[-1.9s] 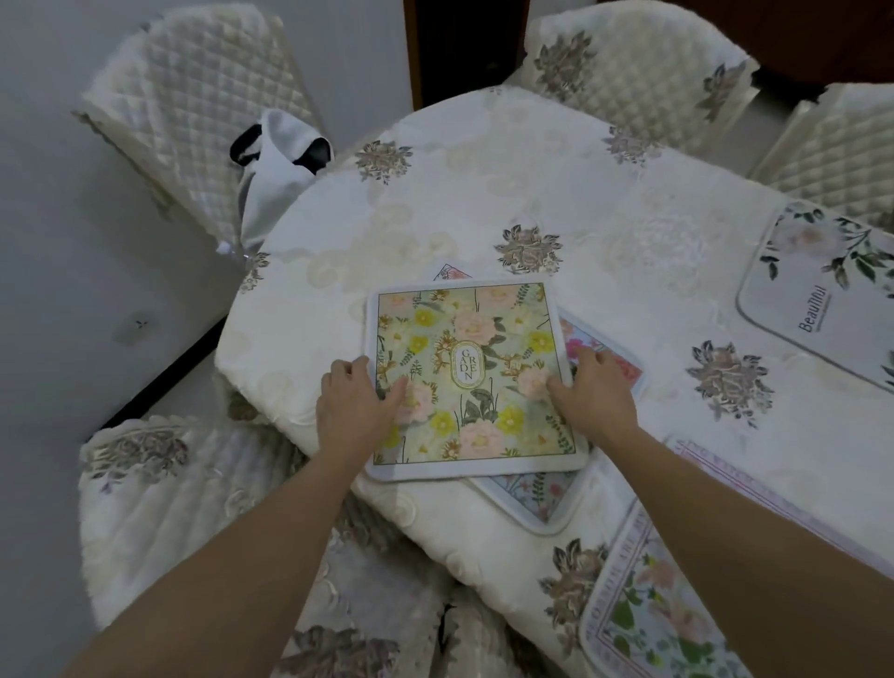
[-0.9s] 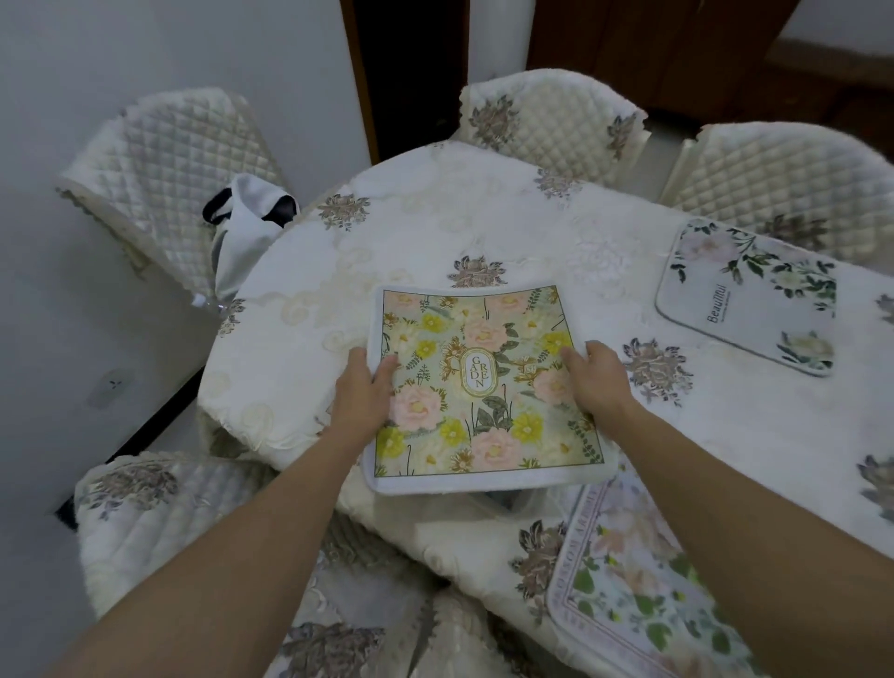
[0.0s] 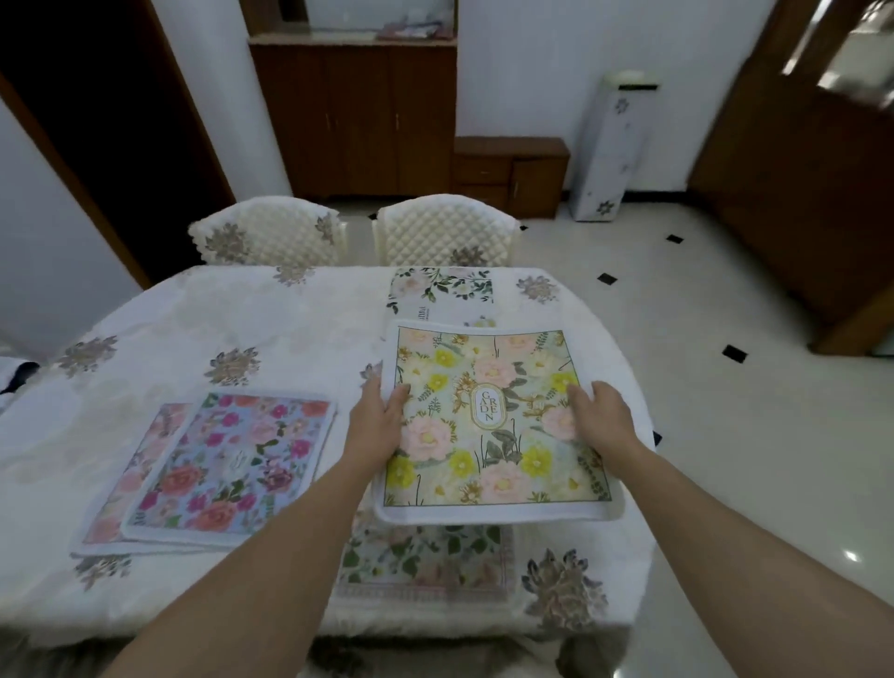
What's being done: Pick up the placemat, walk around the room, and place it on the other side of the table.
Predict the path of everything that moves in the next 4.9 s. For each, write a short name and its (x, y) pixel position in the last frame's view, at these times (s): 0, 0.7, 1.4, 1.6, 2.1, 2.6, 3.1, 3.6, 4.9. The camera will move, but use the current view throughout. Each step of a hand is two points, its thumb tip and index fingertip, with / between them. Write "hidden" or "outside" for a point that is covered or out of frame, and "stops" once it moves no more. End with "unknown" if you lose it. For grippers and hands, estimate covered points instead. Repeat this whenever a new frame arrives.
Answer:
yellow-green floral placemat: (489, 411) (709, 473) outside outside (847, 339) (755, 250) (694, 195) (620, 169) (412, 134)
left hand: (404, 383)/(393, 387) (620, 403)/(599, 415) (846, 403)/(820, 412) (849, 381)/(826, 393) (777, 303)/(765, 316) (704, 229)/(696, 241) (656, 179)/(652, 189) (590, 160)/(586, 170) (389, 130)/(390, 138)
right hand: (574, 383)/(577, 398) (850, 496)/(837, 514) outside outside outside (815, 246)/(811, 260) (733, 189)/(731, 198) (643, 157)/(643, 166) (422, 122)/(425, 129)

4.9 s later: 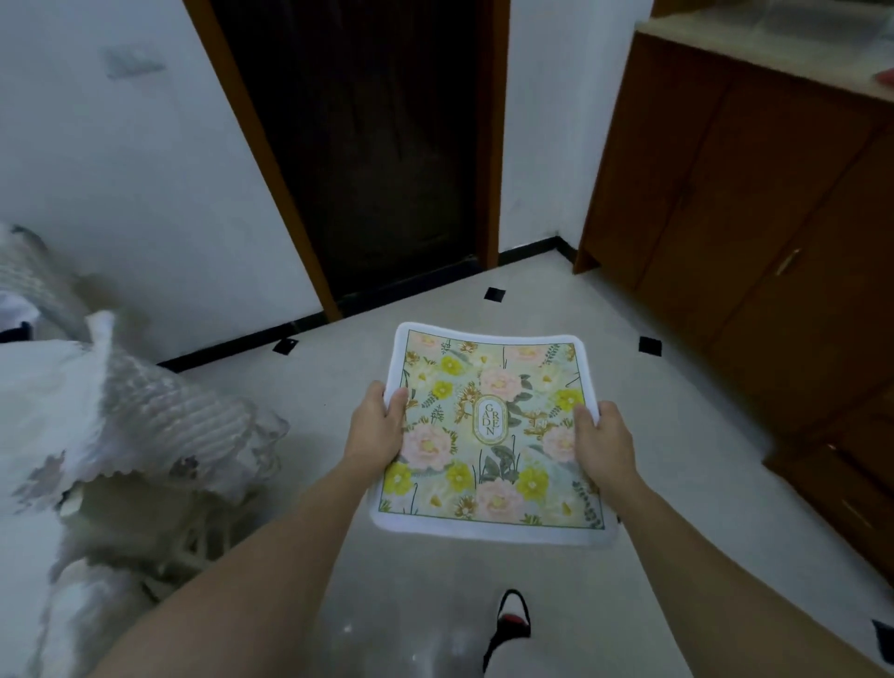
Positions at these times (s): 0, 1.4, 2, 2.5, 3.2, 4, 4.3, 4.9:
yellow-green floral placemat: (490, 422) (98, 280) outside outside outside outside stops
left hand: (401, 387)/(398, 402) outside/(8, 323) outside outside outside outside outside outside
right hand: (582, 406)/(583, 419) (142, 227)/(152, 238) outside outside outside outside/(0, 403) outside/(1, 402) outside

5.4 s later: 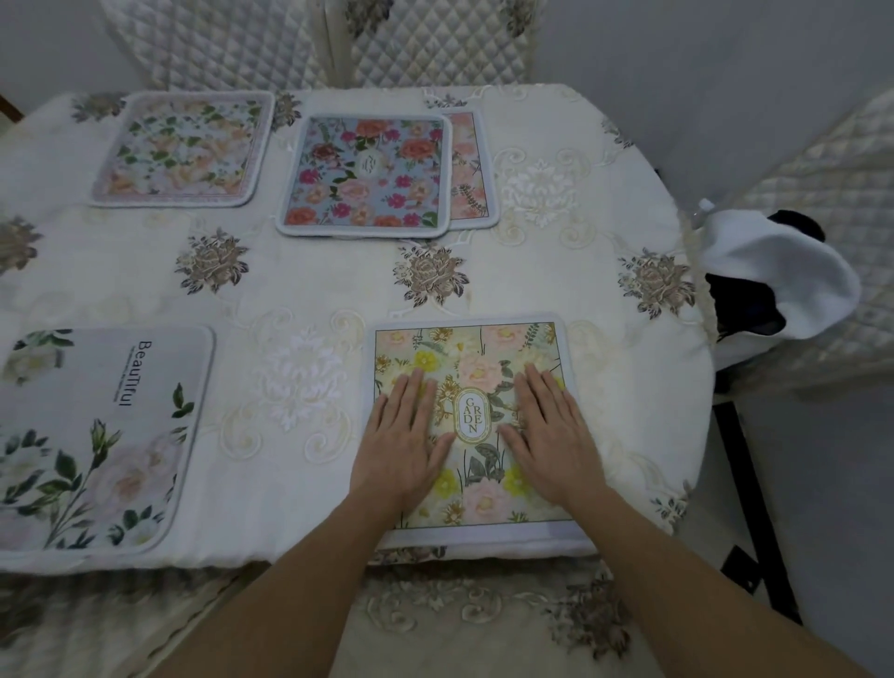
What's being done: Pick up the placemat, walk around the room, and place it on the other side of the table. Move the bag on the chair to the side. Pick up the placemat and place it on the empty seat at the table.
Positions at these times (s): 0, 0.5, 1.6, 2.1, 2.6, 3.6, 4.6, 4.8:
left hand: (451, 432)/(427, 380) (422, 423)/(407, 372) (646, 386)/(637, 319) outside outside (620, 214)/(568, 198) (425, 198)/(394, 228) (404, 202)/(384, 238)
right hand: (504, 425)/(525, 377) (552, 414)/(564, 368) (770, 452)/(791, 399) outside outside (714, 171)/(690, 138) (486, 115)/(473, 102) (462, 119)/(450, 107)

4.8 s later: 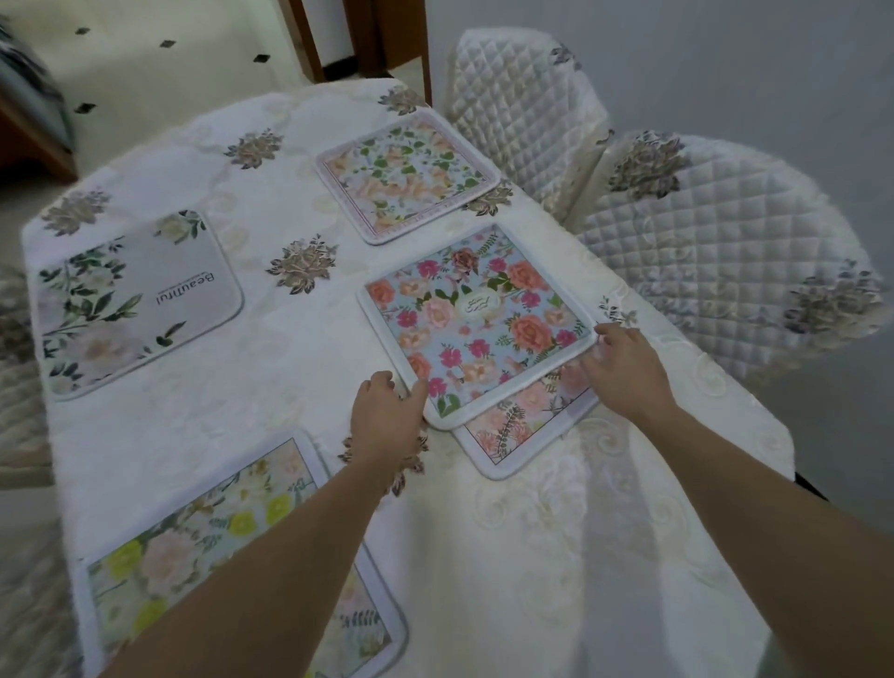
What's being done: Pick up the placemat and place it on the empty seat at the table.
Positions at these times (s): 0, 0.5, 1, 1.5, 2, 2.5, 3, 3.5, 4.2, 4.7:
blue placemat with red and pink flowers: (476, 315) (473, 317) (480, 351) (492, 488) (526, 592) (546, 613) (543, 615) (546, 623) (558, 617) (559, 618)
left hand: (421, 376)/(391, 380) (416, 362)/(402, 363) (423, 405)/(403, 374) (375, 521)/(377, 504) (411, 653)/(408, 626) (435, 674)/(436, 652) (426, 674)/(425, 659) outside/(430, 674) (443, 677)/outside (450, 672)/outside
right hand: (586, 358)/(597, 333) (566, 311)/(580, 301) (578, 360)/(575, 337) (589, 492)/(578, 472) (620, 554)/(623, 552) (634, 559)/(642, 571) (627, 554)/(621, 513) (627, 553)/(623, 515) (644, 539)/(634, 501) (640, 540)/(634, 499)

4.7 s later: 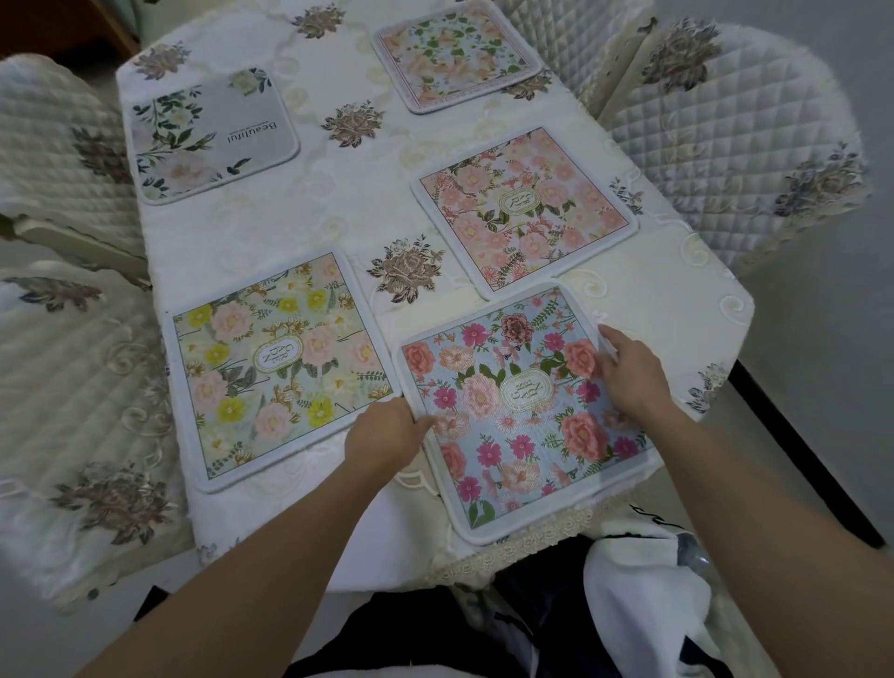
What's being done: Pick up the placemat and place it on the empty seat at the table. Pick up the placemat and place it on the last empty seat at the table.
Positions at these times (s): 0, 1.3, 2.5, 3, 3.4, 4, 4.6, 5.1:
blue placemat with red and pink flowers: (524, 396) (504, 396) (504, 396) (504, 396) hidden hidden hidden hidden
left hand: (434, 415)/(407, 441) (492, 403)/(465, 352) (243, 295)/(221, 231) (79, 401)/(41, 346) outside outside outside outside
right hand: (601, 352)/(603, 328) (551, 362)/(572, 313) (353, 263)/(368, 207) (180, 336)/(175, 268) outside outside outside outside

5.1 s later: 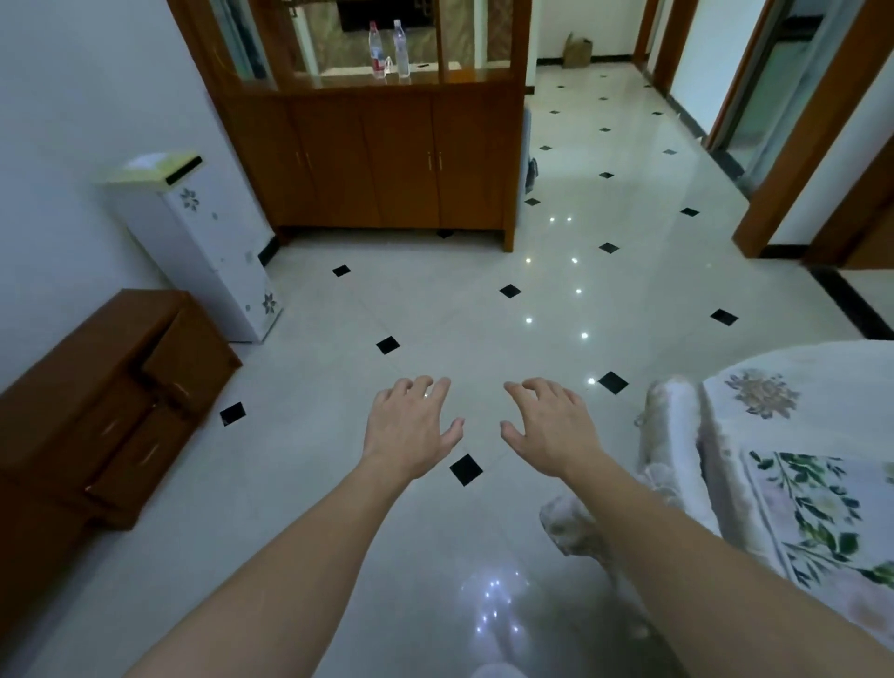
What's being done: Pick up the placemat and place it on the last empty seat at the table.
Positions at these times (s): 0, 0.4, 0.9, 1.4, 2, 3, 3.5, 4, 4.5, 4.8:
left hand: (459, 418)/(440, 382) (494, 316)/(483, 297) (533, 234)/(532, 220) (633, 205)/(636, 195) (778, 180)/(780, 178) outside outside outside outside outside
right hand: (505, 421)/(511, 383) (531, 330)/(540, 307) (562, 247)/(576, 235) (657, 219)/(675, 210) (797, 205)/(821, 201) outside outside outside outside outside

